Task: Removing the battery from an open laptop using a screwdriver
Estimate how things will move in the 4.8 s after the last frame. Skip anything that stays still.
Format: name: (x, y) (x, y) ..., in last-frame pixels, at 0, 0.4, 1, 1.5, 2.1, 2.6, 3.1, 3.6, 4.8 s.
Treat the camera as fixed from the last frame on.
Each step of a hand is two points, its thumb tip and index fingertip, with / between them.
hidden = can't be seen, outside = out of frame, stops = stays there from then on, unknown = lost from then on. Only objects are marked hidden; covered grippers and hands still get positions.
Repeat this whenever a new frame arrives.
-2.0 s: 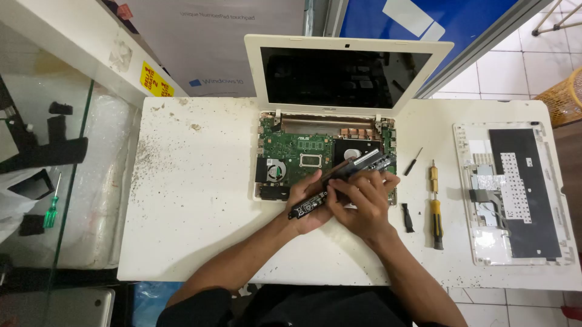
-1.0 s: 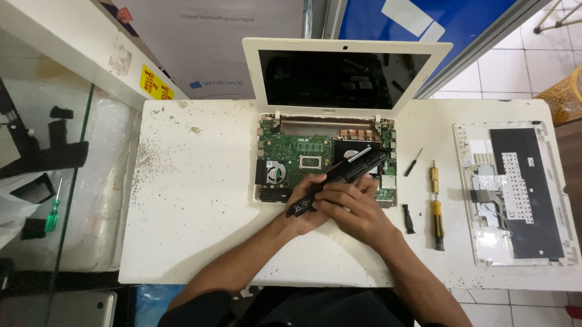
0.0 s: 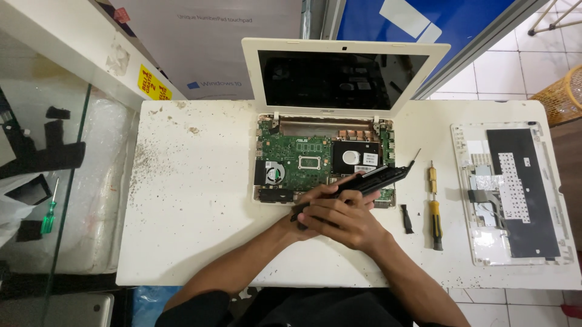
small dark wiping pad: (302, 216) (288, 227) (294, 228) (298, 224) (302, 228) (302, 232) (305, 233) (305, 233) (311, 232)
left hand: (323, 193)/(335, 197) (339, 189)/(364, 170) (342, 184)/(361, 166) (335, 180)/(356, 164) (337, 180)/(354, 166) (342, 182)/(359, 166) (340, 182)/(360, 169) (343, 183)/(363, 169) (344, 186)/(362, 170)

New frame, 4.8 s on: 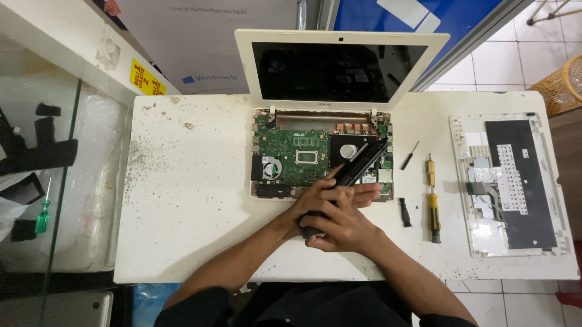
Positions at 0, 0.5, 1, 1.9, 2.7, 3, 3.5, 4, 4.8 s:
long black laptop battery: (344, 183) (343, 183) (344, 184) (342, 185) (342, 185) (342, 181) (336, 174) (334, 186) (317, 191)
small dark wiping pad: (310, 228) (309, 229) (310, 230) (309, 230) (306, 233) (326, 213) (340, 189) (351, 186) (325, 200)
left hand: (342, 181)/(361, 164) (342, 173)/(369, 170) (342, 170)/(375, 181) (339, 180)/(372, 179) (334, 179)/(354, 160) (333, 177)/(363, 165) (323, 169)/(339, 171) (329, 182)/(344, 188) (314, 171)/(326, 201)
right hand: (306, 227)/(302, 226) (304, 229)/(299, 226) (305, 228)/(301, 227) (304, 229)/(299, 230) (304, 233)/(297, 233) (318, 223)/(312, 219) (335, 195)/(330, 188) (339, 187)/(346, 176) (328, 218)/(314, 211)

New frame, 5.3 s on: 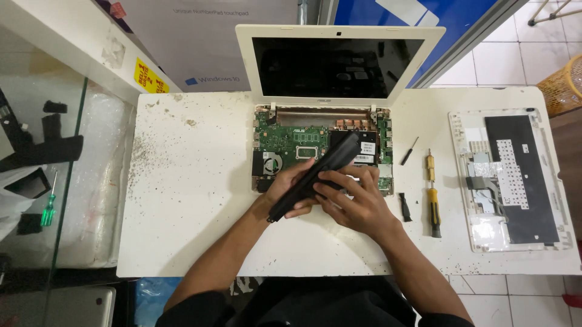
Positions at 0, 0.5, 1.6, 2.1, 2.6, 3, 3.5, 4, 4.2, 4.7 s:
long black laptop battery: (315, 176) (317, 176) (320, 180) (320, 175) (325, 179) (327, 175) (328, 171) (326, 170) (327, 171) (332, 178)
small dark wiping pad: (328, 183) (334, 178) (332, 175) (306, 190) (306, 190) (318, 186) (335, 173) (331, 171) (326, 183) (353, 148)
left hand: (311, 158)/(327, 178) (315, 158)/(333, 179) (312, 154)/(338, 174) (315, 142)/(351, 161) (320, 163)/(348, 173) (327, 156)/(354, 157) (325, 161)/(344, 147) (324, 159)/(341, 145) (323, 157)/(343, 143) (326, 160)/(343, 141)
right hand: (320, 193)/(317, 188) (328, 189)/(324, 184) (336, 185)/(324, 182) (297, 220)/(290, 218) (302, 220)/(290, 211) (316, 216)/(308, 211) (333, 194)/(323, 191) (337, 185)/(330, 182) (332, 193)/(324, 192) (351, 167)/(341, 162)

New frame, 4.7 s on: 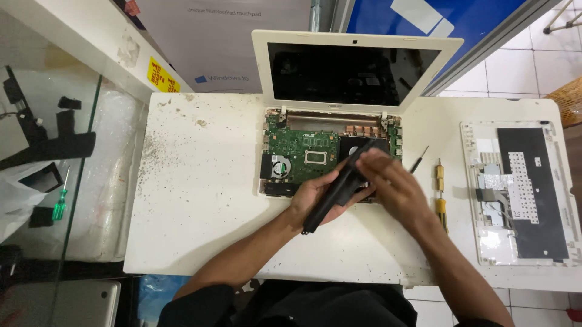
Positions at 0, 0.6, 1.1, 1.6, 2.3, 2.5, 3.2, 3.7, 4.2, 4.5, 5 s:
long black laptop battery: (342, 187) (341, 184) (345, 182) (341, 200) (340, 203) (341, 202) (341, 201) (342, 205) (348, 215) (353, 215) (354, 210)
small dark wiping pad: (366, 160) (329, 193) (367, 145) (347, 198) (355, 201) (379, 173) (373, 169) (375, 169) (391, 184) (406, 192) (405, 189)
left hand: (338, 169)/(354, 151) (328, 160)/(353, 154) (325, 157)/(352, 159) (339, 184)/(352, 180) (342, 177)/(361, 176) (345, 180)/(360, 177) (348, 183)/(365, 172) (342, 180)/(364, 182) (348, 185)/(375, 198) (354, 200)/(375, 210) (354, 196)/(357, 213)
right hand: (363, 180)/(353, 174) (339, 197)/(335, 191) (358, 175)/(352, 169) (348, 215)/(343, 209) (357, 218)/(349, 210) (360, 205)/(355, 196) (361, 198)/(355, 189) (360, 193)/(357, 187) (386, 187)/(380, 186) (401, 193)/(401, 191) (379, 197)/(417, 197)

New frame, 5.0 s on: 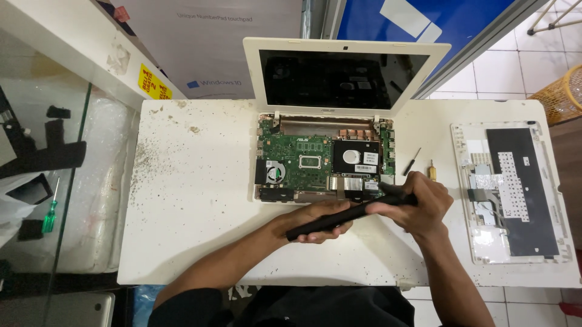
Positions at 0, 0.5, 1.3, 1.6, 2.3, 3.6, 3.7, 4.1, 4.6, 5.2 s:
long black laptop battery: (348, 215) (351, 217) (346, 217) (348, 217) (342, 212) (330, 208) (330, 218) (334, 214) (336, 209) (330, 201)
small dark wiping pad: (398, 193) (408, 195) (403, 191) (406, 188) (420, 178) (395, 195) (396, 195) (387, 186) (353, 200) (336, 202)
left hand: (348, 201)/(351, 218) (351, 204)/(359, 220) (347, 205)/(367, 210) (347, 204)/(367, 208) (343, 204)/(360, 208) (308, 192)/(351, 171) (312, 200)/(351, 170) (322, 210)/(363, 188) (327, 200)/(355, 177) (316, 201)/(339, 174)
right hand: (373, 202)/(410, 201) (373, 215)/(416, 203) (376, 198)/(394, 196) (380, 195)/(400, 193) (430, 184)/(417, 175) (374, 180)/(390, 195) (376, 195)/(382, 189) (370, 175)/(382, 191) (352, 199)/(353, 191) (336, 213)/(327, 202)

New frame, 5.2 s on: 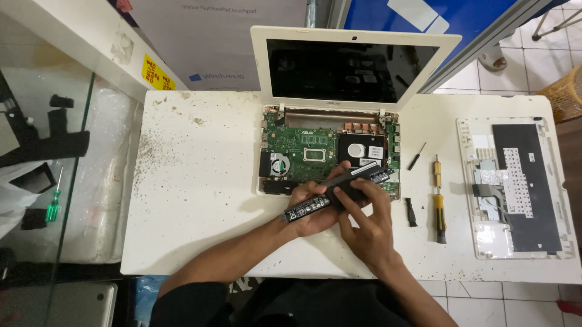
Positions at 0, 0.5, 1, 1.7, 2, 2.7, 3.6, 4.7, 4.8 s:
long black laptop battery: (337, 193) (339, 198) (343, 196) (343, 197) (344, 199) (345, 198) (351, 204) stops
small dark wiping pad: (344, 193) (322, 212) (297, 225) (330, 205) (294, 223) (326, 206) (329, 217) (296, 229) (297, 232)
left hand: (323, 192)/(346, 166) (326, 193)/(350, 171) (314, 184)/(339, 170) (333, 187)/(361, 167) (338, 190)/(366, 170) (332, 190)/(359, 174) (341, 196)/(368, 183) (327, 204)/(320, 200) (337, 196)/(363, 186)
right hand: (343, 204)/(334, 193) (323, 222)/(317, 213) (301, 235)/(294, 222) (331, 214)/(323, 204) (303, 231)/(291, 219) (328, 215)/(320, 205) (327, 232)/(321, 218) (326, 248)/(313, 234) (309, 236)/(297, 222)

